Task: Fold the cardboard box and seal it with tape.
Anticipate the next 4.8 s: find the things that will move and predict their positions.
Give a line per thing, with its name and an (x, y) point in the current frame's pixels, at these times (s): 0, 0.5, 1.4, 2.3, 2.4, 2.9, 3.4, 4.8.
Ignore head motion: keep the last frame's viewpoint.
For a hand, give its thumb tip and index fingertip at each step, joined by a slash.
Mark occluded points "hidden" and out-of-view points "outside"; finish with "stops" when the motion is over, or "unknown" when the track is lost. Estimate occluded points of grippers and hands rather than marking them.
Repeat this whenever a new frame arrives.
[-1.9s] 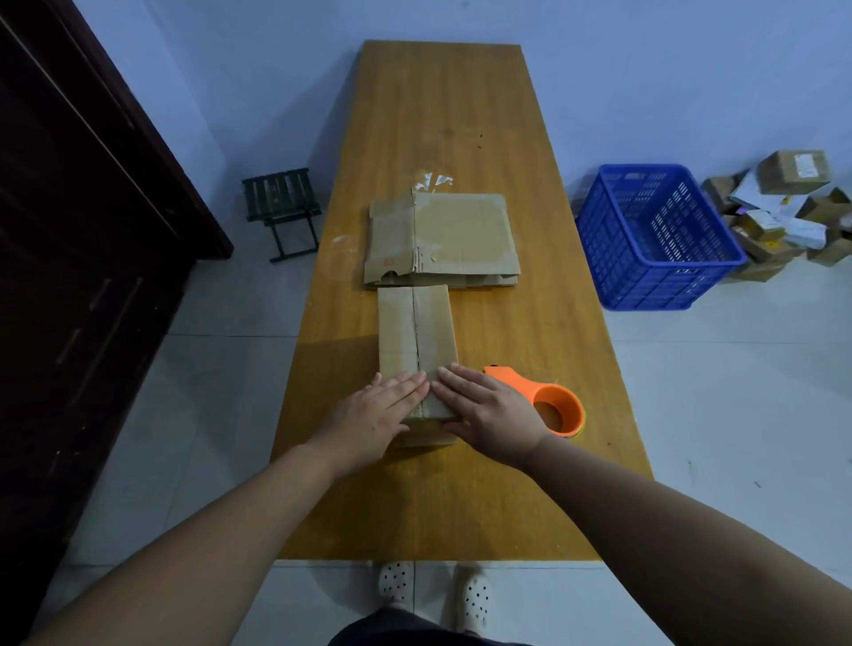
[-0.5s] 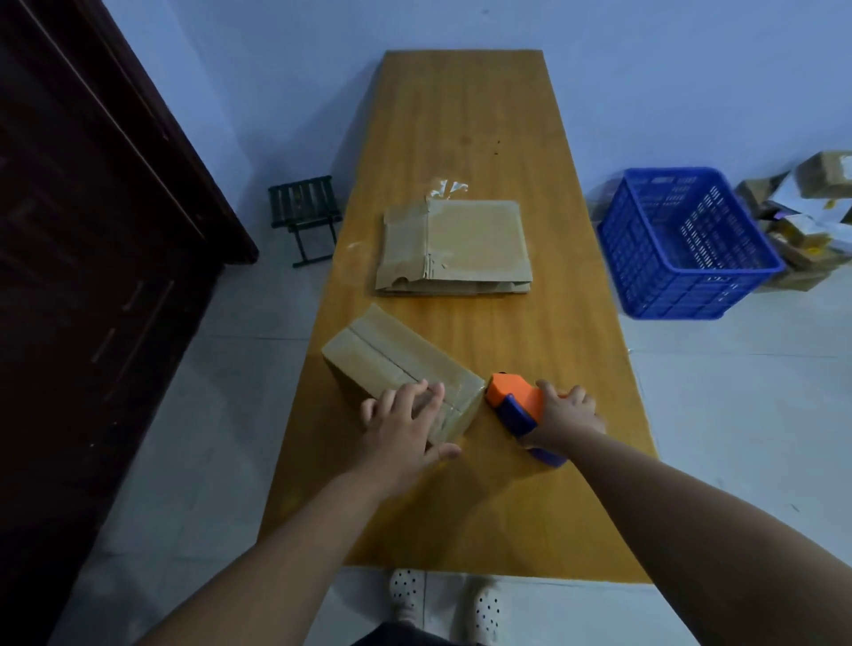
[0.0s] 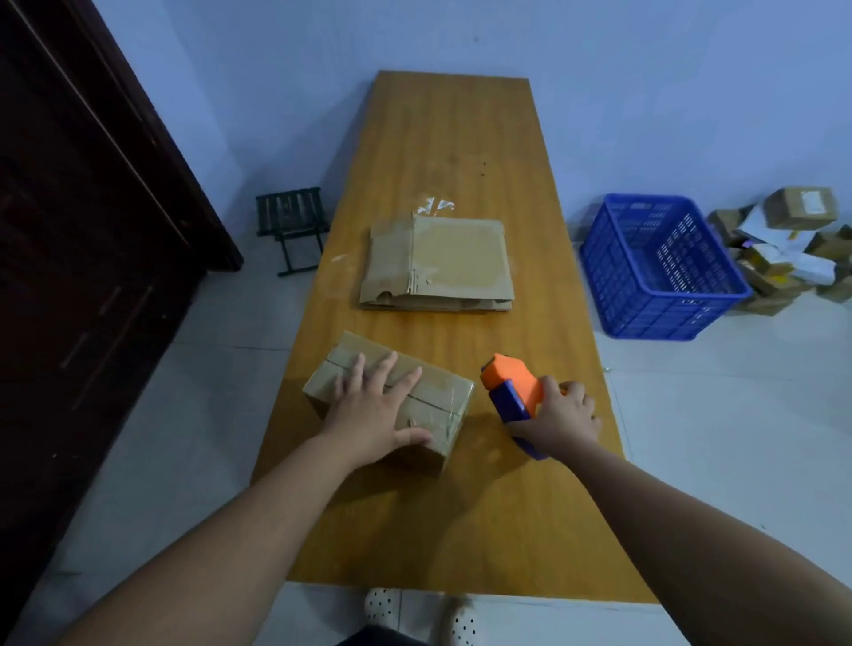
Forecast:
small brown cardboard box: (390, 400) (418, 419) (409, 432) stops
orange and blue tape dispenser: (518, 401) (477, 326) (419, 385) (433, 418) (432, 420) (439, 403) (425, 393) (446, 400)
left hand: (435, 434)/(417, 363) (430, 427)/(429, 369) (390, 352)/(414, 400) (421, 394)/(430, 400) (423, 389)/(435, 398) (396, 370)/(394, 358) (388, 373)/(395, 367) (388, 381)/(335, 341)
right hand: (503, 424)/(537, 384) (461, 333)/(461, 318) (419, 401)/(398, 382) (436, 440)/(405, 389) (436, 437)/(408, 387) (443, 427)/(429, 372) (441, 401)/(435, 357) (433, 434)/(465, 407)

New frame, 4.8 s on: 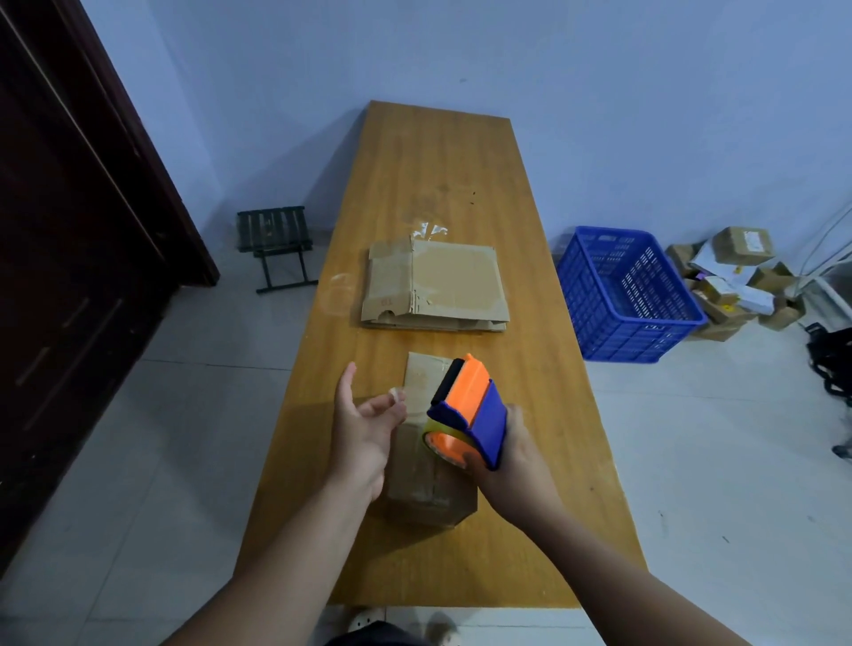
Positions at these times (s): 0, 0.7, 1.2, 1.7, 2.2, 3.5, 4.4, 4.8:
orange and blue tape dispenser: (466, 414) (443, 410) (448, 411) (453, 412) (445, 441) (482, 398) (456, 386) (467, 386)
left hand: (410, 396)/(355, 357) (392, 401)/(329, 350) (392, 395)/(385, 410) (404, 440)/(389, 427) (404, 457)/(378, 422) (436, 412)/(422, 389) (381, 406)/(355, 389) (396, 407)/(379, 399)
right hand: (453, 447)/(482, 422) (444, 442)/(474, 413) (443, 443)/(471, 414) (448, 439)/(469, 413) (444, 474)/(475, 451) (479, 420)/(493, 400) (465, 410)/(482, 391) (471, 404)/(481, 389)

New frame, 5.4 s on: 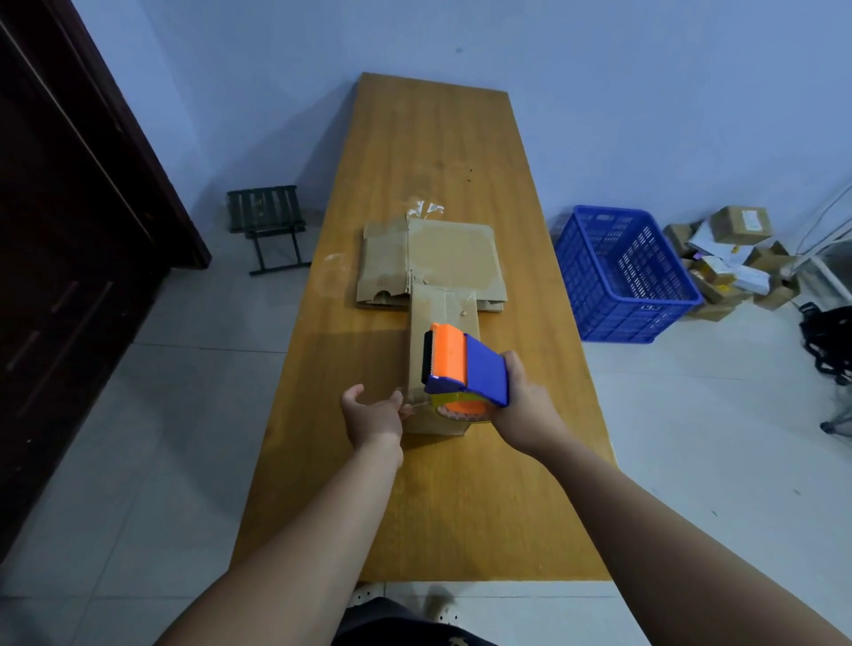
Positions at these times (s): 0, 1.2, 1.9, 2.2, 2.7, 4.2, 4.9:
orange and blue tape dispenser: (465, 370) (456, 377) (458, 382) (458, 381) (459, 383) (462, 381) (523, 382)
left hand: (398, 393)/(362, 383) (394, 396)/(376, 383) (396, 431)/(389, 420) (422, 448)/(404, 392) (443, 428)/(431, 370) (414, 433)/(421, 387) (403, 435)/(423, 360)
right hand: (471, 394)/(484, 369) (467, 405)/(484, 382) (468, 407)/(484, 385) (468, 404)/(486, 385) (467, 407)/(485, 387) (488, 390)/(487, 352) (531, 401)/(534, 375)

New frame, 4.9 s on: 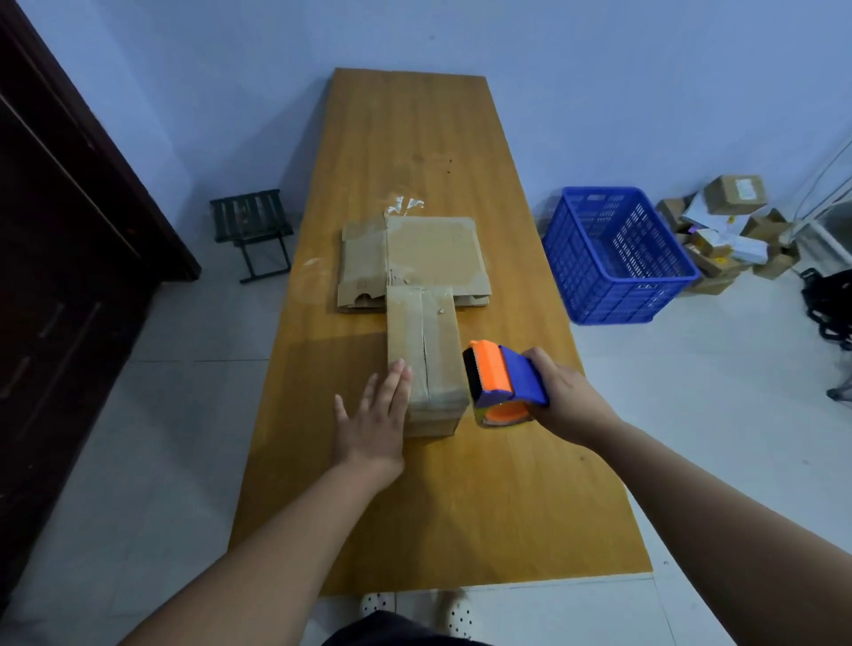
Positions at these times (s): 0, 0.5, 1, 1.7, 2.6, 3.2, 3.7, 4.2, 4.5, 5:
orange and blue tape dispenser: (505, 381) (511, 396) (509, 396) (518, 380) (541, 381) (525, 382) (543, 383) stops
left hand: (387, 443)/(399, 366) (385, 441)/(404, 366) (455, 368)/(443, 331) (478, 357)/(473, 321) (481, 368)/(476, 324) (486, 371)/(476, 325) (494, 371)/(476, 327) stops
right hand: (515, 399)/(515, 373) (517, 408)/(517, 385) (512, 415)/(516, 383) (534, 393)/(526, 353) (554, 394)/(547, 365) (520, 398)/(513, 345) (493, 385)/(517, 380) (480, 392)/(515, 393) (485, 397)/(512, 385) (488, 398)/(511, 377)

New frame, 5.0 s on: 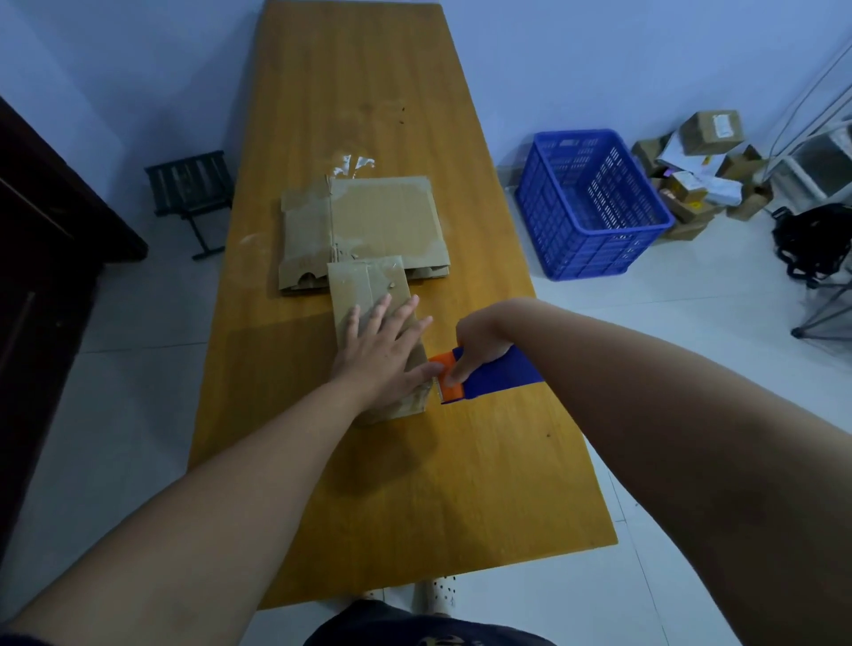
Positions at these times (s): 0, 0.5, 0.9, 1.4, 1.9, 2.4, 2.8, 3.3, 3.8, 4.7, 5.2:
small brown cardboard box: (378, 337) (381, 337) (381, 336) (382, 334) (380, 335) (381, 339) (381, 351) (377, 377) (378, 378) (378, 377) (382, 372)
orange and blue tape dispenser: (495, 370) (528, 388) (496, 369) stops
left hand: (445, 361)/(431, 310) (430, 345)/(436, 324) (429, 346)/(435, 330) (429, 348)/(434, 331) (428, 344)/(428, 308) (412, 335)/(416, 292) (412, 352)/(423, 309) (327, 418)/(343, 388) (333, 427)/(348, 391) (345, 438)/(354, 387) (340, 448)/(345, 403)
right hand: (444, 386)/(470, 359) (484, 386)/(507, 373) (464, 374)/(483, 343) (465, 381)/(473, 340) (445, 360)/(449, 323) (437, 381)/(434, 353) (449, 421)/(425, 347) (424, 420)/(396, 376) (424, 424)/(395, 375) (418, 432)/(401, 382) (419, 436)/(409, 386)

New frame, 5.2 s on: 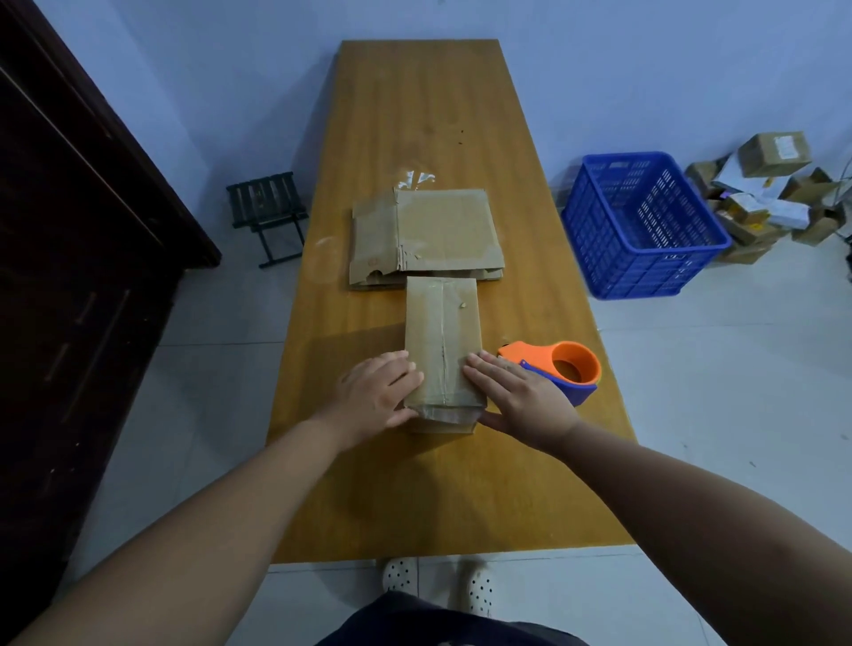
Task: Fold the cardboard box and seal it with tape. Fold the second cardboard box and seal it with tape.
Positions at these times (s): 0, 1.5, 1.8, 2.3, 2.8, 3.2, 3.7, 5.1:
small brown cardboard box: (445, 353) (443, 352) (443, 352) (445, 350) (443, 351) (444, 351) (442, 350) (426, 356)
left hand: (404, 419)/(411, 379) (436, 401)/(441, 350) (428, 411)/(440, 352) (447, 415)/(438, 354) (446, 413)/(446, 352) (440, 409)/(446, 355) (441, 406)/(447, 357) (409, 363)/(351, 297)
right hand: (476, 414)/(469, 366) (466, 408)/(463, 365) (471, 415)/(465, 367) (469, 417)/(464, 367) (468, 413)/(464, 369) (470, 413)/(465, 370) (473, 412)/(466, 368) (443, 327)/(456, 323)

